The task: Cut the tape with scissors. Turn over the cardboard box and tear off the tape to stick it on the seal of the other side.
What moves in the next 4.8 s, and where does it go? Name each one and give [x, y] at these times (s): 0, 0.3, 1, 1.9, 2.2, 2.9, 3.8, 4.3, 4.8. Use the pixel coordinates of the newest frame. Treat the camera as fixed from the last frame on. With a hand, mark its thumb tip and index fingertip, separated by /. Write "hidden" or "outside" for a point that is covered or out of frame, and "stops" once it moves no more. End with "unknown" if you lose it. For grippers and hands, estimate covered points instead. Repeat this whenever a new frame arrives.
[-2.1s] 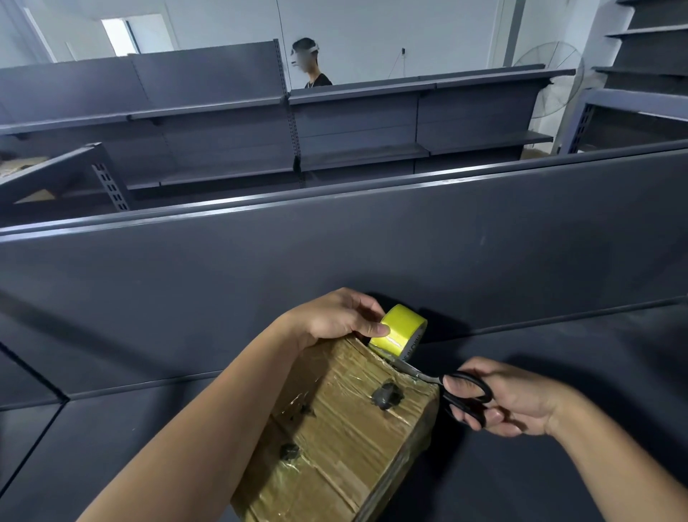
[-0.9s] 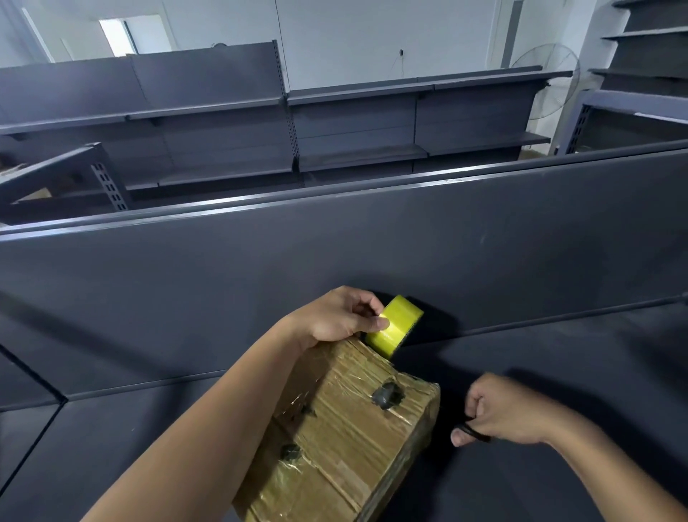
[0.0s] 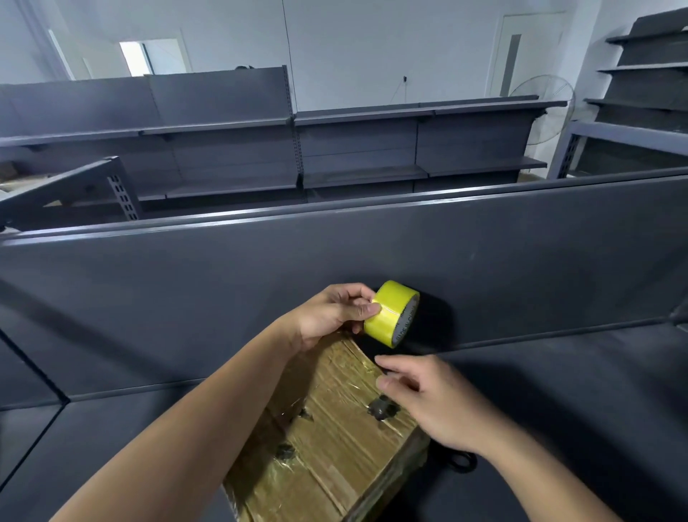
brown cardboard box: [328, 436] [325, 438] [342, 421] [352, 415] [354, 414] [357, 437] [361, 448] [372, 488] [373, 484]
yellow tape roll: [392, 313] [392, 307] [207, 355] [224, 422] stops
left hand: [377, 309]/[378, 309] [377, 306]/[377, 306] [202, 358]/[209, 347] [268, 382]/[296, 409] [282, 393]/[303, 408] [250, 394]/[283, 386] [213, 368]/[267, 376] [280, 418]/[265, 378] [264, 406]/[272, 392]
right hand: [376, 381]/[370, 360] [371, 381]/[367, 387] [399, 369]/[397, 367] [406, 350]/[389, 386] [399, 362]/[387, 387] [435, 389]/[423, 352] [449, 342]/[405, 367] [417, 379]/[425, 368] [423, 371]/[424, 384]

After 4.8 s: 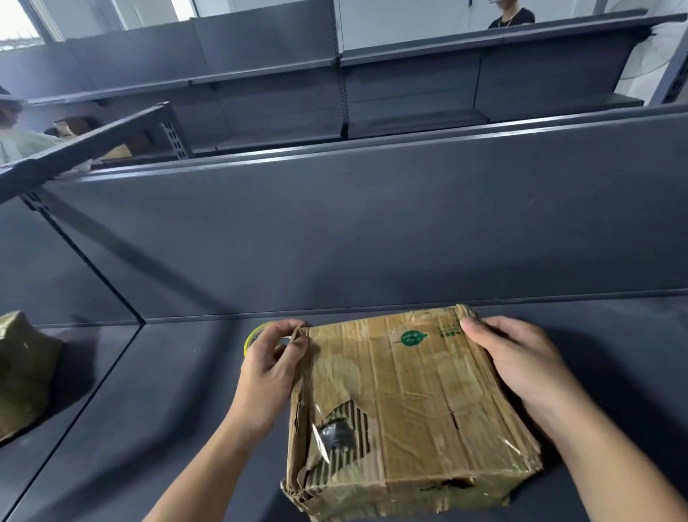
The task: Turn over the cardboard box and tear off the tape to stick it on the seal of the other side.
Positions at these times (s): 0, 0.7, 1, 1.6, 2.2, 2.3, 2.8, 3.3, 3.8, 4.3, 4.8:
brown cardboard box: [403, 414] [409, 412] [411, 410] [409, 407] [395, 354] [393, 356] [394, 357] [394, 371] [407, 371] [406, 373] [392, 386]
left hand: [303, 336]/[311, 326] [314, 350]/[322, 335] [312, 346]/[324, 329] [344, 370]/[340, 352] [345, 399]/[305, 299] [347, 402]/[296, 298] [349, 382]/[321, 331] [313, 312]/[320, 303] [339, 356]/[347, 335] [328, 357]/[345, 326] [319, 329]/[327, 319]
right hand: [462, 318]/[462, 331] [465, 317]/[464, 330] [465, 316]/[463, 331] [449, 369]/[456, 304] [495, 345]/[494, 290] [471, 344]/[482, 292] [477, 344]/[480, 289] [464, 318]/[464, 295] [464, 295]/[458, 300] [463, 295]/[470, 287] [477, 321]/[480, 342]

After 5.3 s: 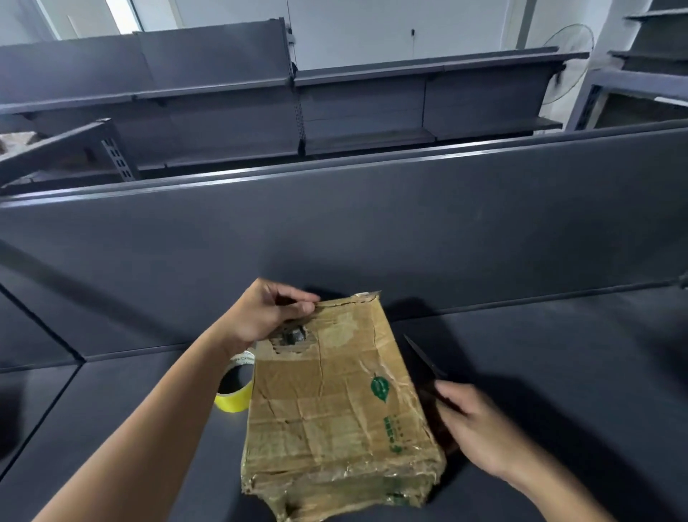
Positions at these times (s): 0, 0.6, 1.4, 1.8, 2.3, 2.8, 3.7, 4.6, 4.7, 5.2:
brown cardboard box: [335, 407] [352, 404] [347, 413] stops
yellow tape roll: [235, 384] [235, 384] [283, 320] [322, 331] [327, 327] [341, 329] [358, 339] [329, 331] stops
left hand: [310, 309]/[315, 302] [254, 322]/[253, 307] [304, 369]/[254, 266] [348, 374]/[303, 280] [363, 375]/[310, 281] [364, 383]/[314, 286] [359, 364]/[334, 353] [357, 369]/[342, 349] [352, 371]/[351, 345] [350, 369]/[350, 345]
right hand: [418, 397]/[410, 418] [395, 353]/[396, 320] [362, 334]/[367, 283] [335, 335]/[348, 287] [352, 321]/[357, 296] [380, 308]/[370, 294] [393, 302]/[379, 294] [350, 328]/[353, 298] [355, 327]/[355, 301] [342, 337]/[340, 300]

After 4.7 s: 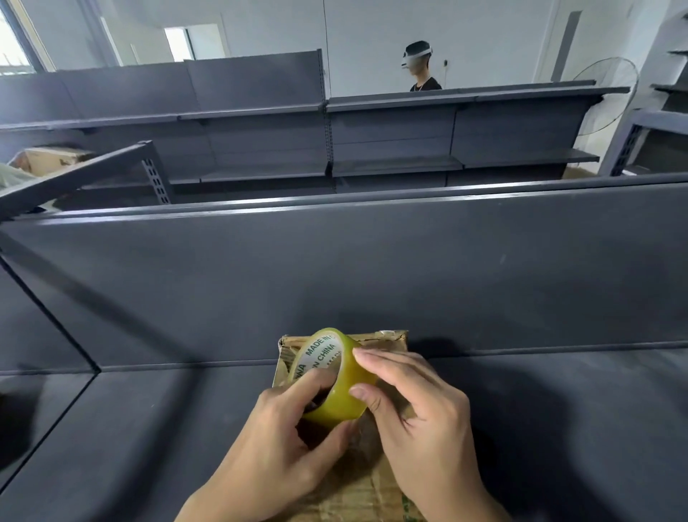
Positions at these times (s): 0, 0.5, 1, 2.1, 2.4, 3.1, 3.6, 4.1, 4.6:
yellow tape roll: [333, 378] [328, 377] [325, 375] [335, 384] [328, 377] [335, 374] [341, 373] [330, 377] [338, 391]
left hand: [355, 422]/[355, 395] [352, 420]/[355, 395] [360, 426]/[358, 395] [346, 405]/[335, 413] [358, 413]/[339, 403] [353, 409]/[342, 361] [352, 413]/[338, 380] [339, 410]/[304, 405] [346, 430]/[315, 410]
right hand: [361, 376]/[363, 347] [346, 387]/[348, 345] [344, 387]/[353, 362] [307, 432]/[340, 323] [327, 402]/[346, 349] [336, 389]/[347, 340] [336, 389]/[351, 341] [363, 372]/[352, 335] [334, 394]/[334, 344]

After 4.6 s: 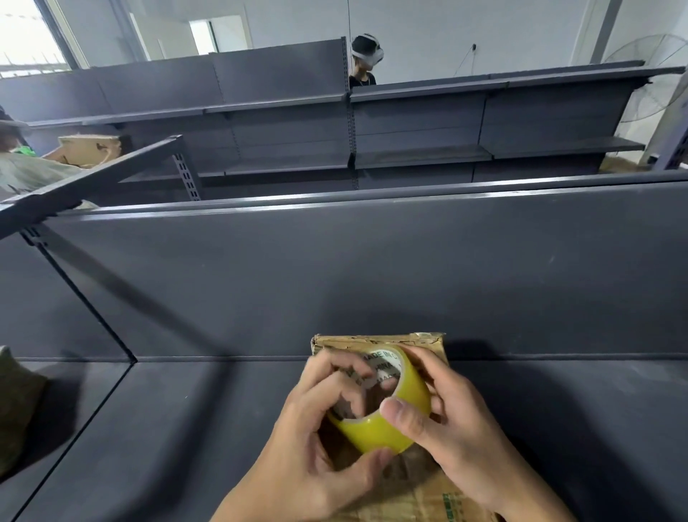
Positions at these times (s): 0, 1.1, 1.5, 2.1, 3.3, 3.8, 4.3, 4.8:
yellow tape roll: [381, 399] [386, 422] [386, 433] [364, 397] [369, 408] [368, 404] [371, 397] [372, 391]
left hand: [388, 440]/[356, 417] [423, 483]/[387, 347] [371, 407]/[382, 362] [401, 424]/[377, 347] [395, 431]/[401, 353] [385, 428]/[394, 354] [395, 409]/[394, 348] [393, 408]/[385, 341]
right hand: [380, 404]/[374, 348] [401, 401]/[399, 371] [413, 404]/[394, 386] [385, 384]/[378, 367] [400, 379]/[387, 351] [402, 362]/[383, 344] [404, 365]/[381, 351] [400, 363]/[398, 340]

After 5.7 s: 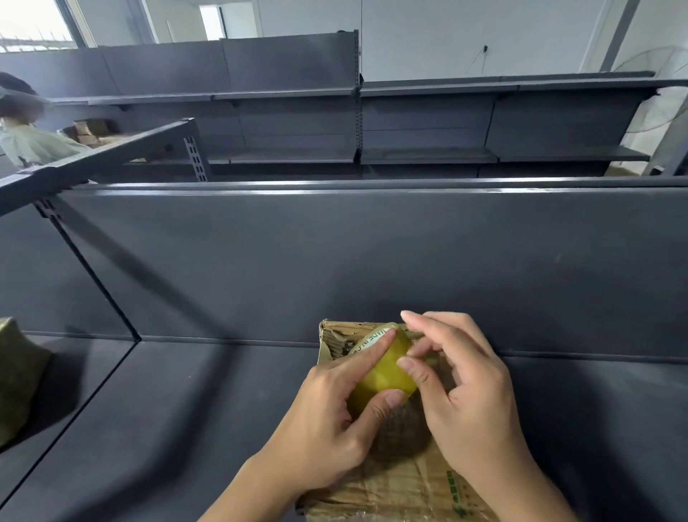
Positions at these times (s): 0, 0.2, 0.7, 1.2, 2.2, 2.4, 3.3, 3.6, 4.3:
yellow tape roll: [382, 371] [384, 372] [385, 373] [387, 376] [391, 377] [402, 388] [389, 297] [386, 300] [380, 308]
left hand: [402, 385]/[395, 321] [401, 386]/[401, 326] [405, 388]/[401, 325] [407, 391]/[404, 326] [425, 413]/[419, 336] [433, 418]/[403, 316] [376, 294]/[397, 266] [367, 303]/[387, 256] [362, 304]/[375, 282]
right hand: [409, 349]/[405, 313] [408, 351]/[398, 332] [416, 355]/[407, 328] [425, 358]/[408, 354] [421, 372]/[423, 386] [435, 350]/[435, 367] [442, 310]/[443, 307] [461, 314]/[460, 314] [450, 335]/[448, 334]

